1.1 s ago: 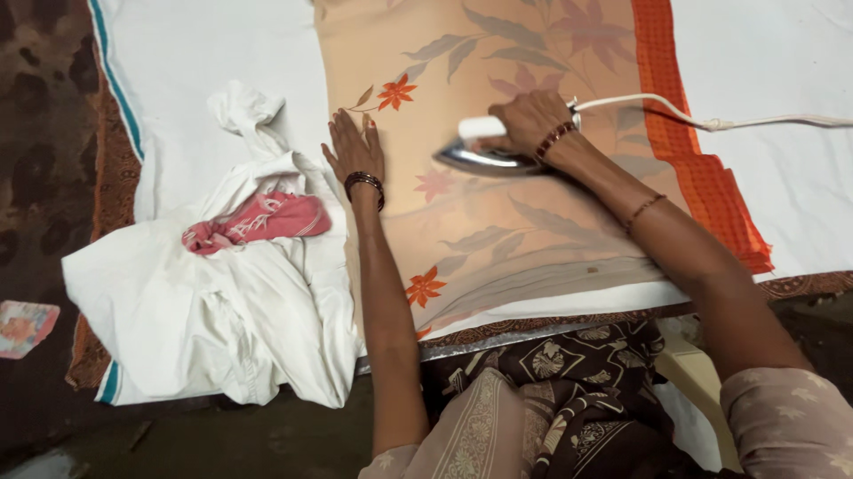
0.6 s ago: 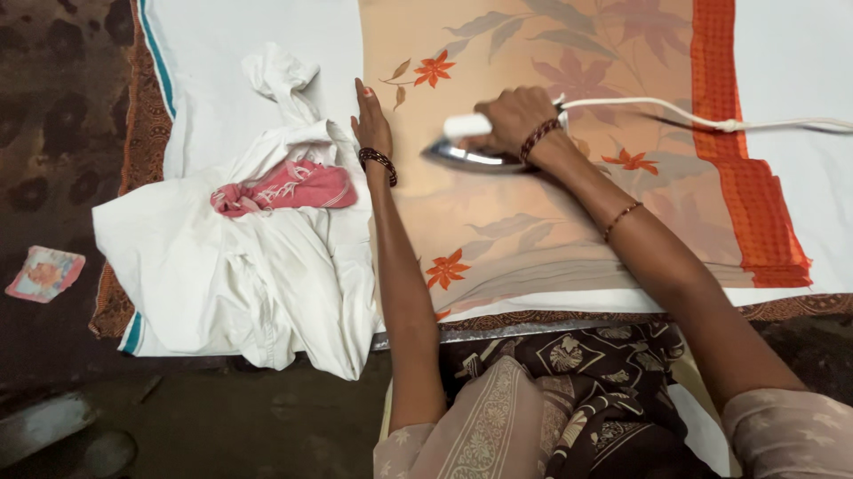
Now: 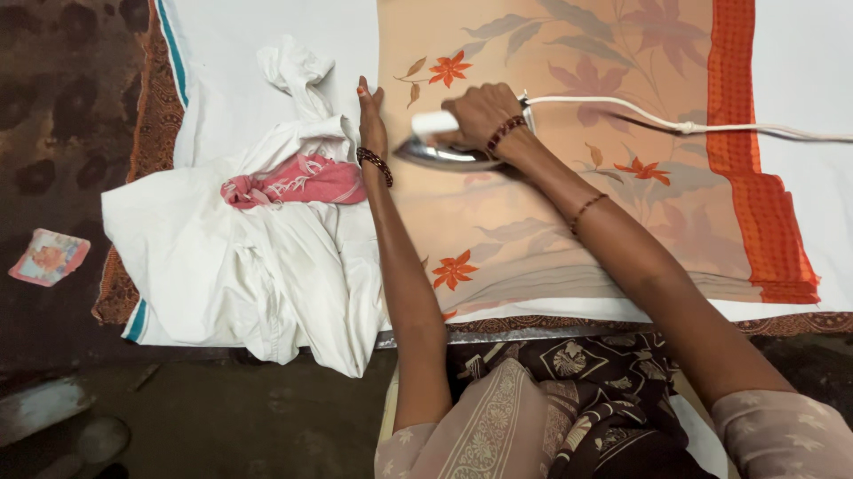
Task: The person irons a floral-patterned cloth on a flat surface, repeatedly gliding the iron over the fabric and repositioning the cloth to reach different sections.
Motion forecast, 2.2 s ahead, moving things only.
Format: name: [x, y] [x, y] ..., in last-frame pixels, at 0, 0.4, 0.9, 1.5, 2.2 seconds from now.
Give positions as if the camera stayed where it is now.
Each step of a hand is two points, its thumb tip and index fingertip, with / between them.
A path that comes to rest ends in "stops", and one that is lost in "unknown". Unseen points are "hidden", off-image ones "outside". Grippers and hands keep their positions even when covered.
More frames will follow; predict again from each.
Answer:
steel clothes iron with white handle: [458, 141] [437, 149] [444, 128] [432, 26] [596, 5]
left hand: [359, 91]/[360, 77] [349, 89]/[361, 75] [360, 82]/[343, 68] [434, 101]/[396, 75] [435, 107]/[393, 81]
right hand: [434, 141]/[455, 114] [410, 155]/[435, 130] [420, 134]/[442, 105] [402, 15]/outside outside

